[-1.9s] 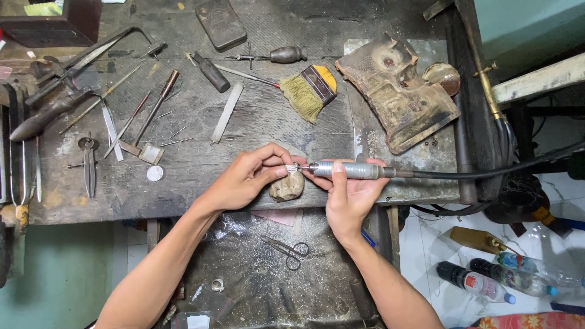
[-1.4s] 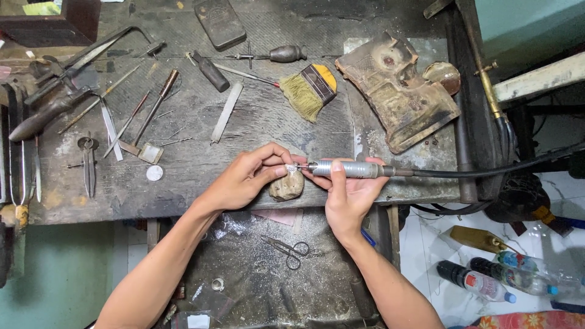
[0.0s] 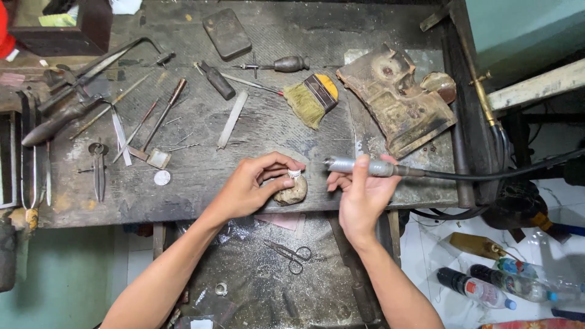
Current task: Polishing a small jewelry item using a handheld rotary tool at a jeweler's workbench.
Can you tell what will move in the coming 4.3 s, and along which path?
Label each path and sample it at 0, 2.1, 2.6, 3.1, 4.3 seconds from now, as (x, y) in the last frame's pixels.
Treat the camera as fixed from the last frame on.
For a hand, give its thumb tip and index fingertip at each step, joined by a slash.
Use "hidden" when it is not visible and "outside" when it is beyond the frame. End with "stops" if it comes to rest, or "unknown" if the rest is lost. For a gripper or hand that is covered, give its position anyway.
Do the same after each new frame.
silver rotary tool handpiece: (367, 167) (404, 123) stops
small silver ring: (294, 174) (282, 168) (268, 201) (275, 257) (269, 253)
yellow-handled bristle brush: (312, 100) (312, 100) (312, 100) (303, 97) (329, 198)
left hand: (294, 182)/(300, 168) (285, 176)/(285, 170) (269, 202)/(271, 208) (274, 264)/(279, 268) (273, 260)/(267, 257)

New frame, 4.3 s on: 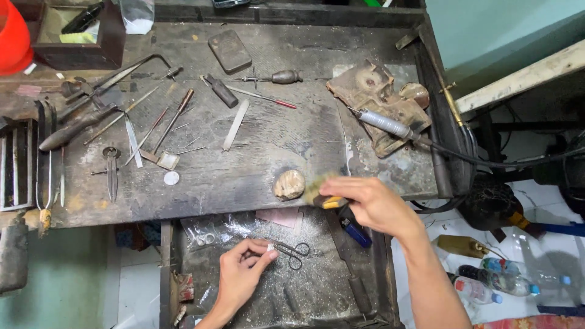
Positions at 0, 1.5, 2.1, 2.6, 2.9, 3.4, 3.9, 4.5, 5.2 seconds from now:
small silver ring: (271, 248) (258, 252) (251, 250) (249, 246) (245, 244) (246, 248) (253, 243) (264, 235) (252, 223)
yellow-handled bristle brush: (324, 192) (319, 194) (286, 178) (259, 164) (256, 181) (251, 213) (259, 253) (320, 204) (284, 194)
left hand: (275, 254)/(269, 252) (264, 263)/(265, 255) (254, 256)/(254, 254) (253, 253)/(251, 252) (247, 249)/(251, 247) (250, 249)/(244, 253) (242, 242)/(252, 246) (266, 246)/(266, 228) (255, 231)/(244, 211)
right hand: (352, 194)/(321, 188) (339, 212)/(315, 197) (322, 154)/(326, 135) (262, 167)/(250, 148) (280, 194)/(242, 172) (282, 215)/(239, 201) (271, 266)/(272, 258) (331, 217)/(310, 204) (281, 152)/(273, 144)

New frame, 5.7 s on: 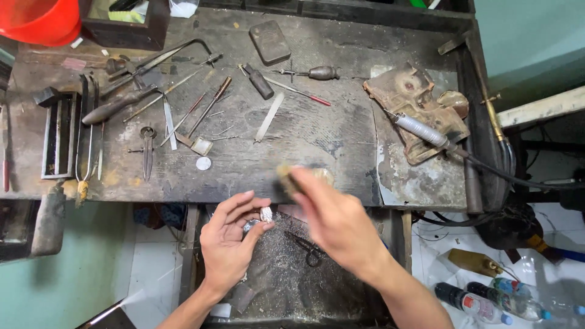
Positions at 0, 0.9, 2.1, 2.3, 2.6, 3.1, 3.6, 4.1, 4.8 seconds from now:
small silver ring: (266, 214) (317, 178) (321, 190) (321, 190) (321, 191) (321, 192) (321, 191) (322, 194) (304, 173)
yellow-handled bristle brush: (292, 181) (351, 139) (331, 142) stops
left hand: (270, 222)/(253, 193) (324, 190)/(319, 172) (321, 198)/(319, 181) (320, 198)/(317, 173) (318, 197)/(314, 170) (318, 197)/(313, 170) (320, 198)/(315, 172) (323, 201)/(320, 187) (303, 179)/(300, 167)
right hand: (298, 204)/(295, 177) (361, 152)/(384, 131) (324, 193)/(326, 188) (325, 193)/(326, 187) (326, 192)/(327, 187) (326, 192)/(327, 189) (326, 194)/(328, 190) (325, 197)/(326, 191) (330, 164)/(343, 127)

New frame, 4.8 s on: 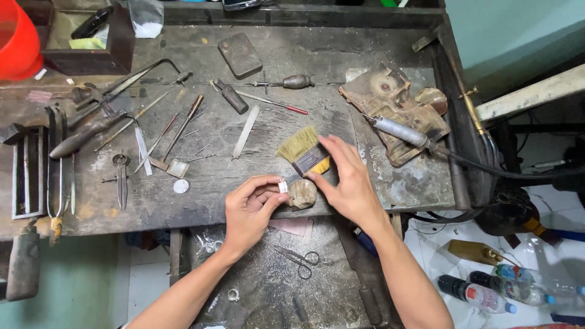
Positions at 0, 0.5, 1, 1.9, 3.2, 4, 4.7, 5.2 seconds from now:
silver rotary tool handpiece: (401, 132) (401, 132) (401, 132) (402, 145) (360, 172) (360, 172) (356, 173) (355, 174)
small silver ring: (283, 186) (284, 186) (283, 183) (298, 172) (304, 166) stops
yellow-handled bristle brush: (305, 153) (277, 114) (277, 60) (289, 65) stops
left hand: (283, 193)/(280, 180) (287, 193)/(281, 178) (287, 192)/(285, 175) (301, 183)/(299, 163) (306, 173)/(307, 156) stops
right hand: (309, 175)/(319, 136) (280, 140)/(282, 90) (273, 74)/(290, 54) (387, 143)/(393, 134) (347, 171)/(368, 163) (340, 172)/(374, 163) (335, 173)/(367, 166) (337, 173)/(369, 166)

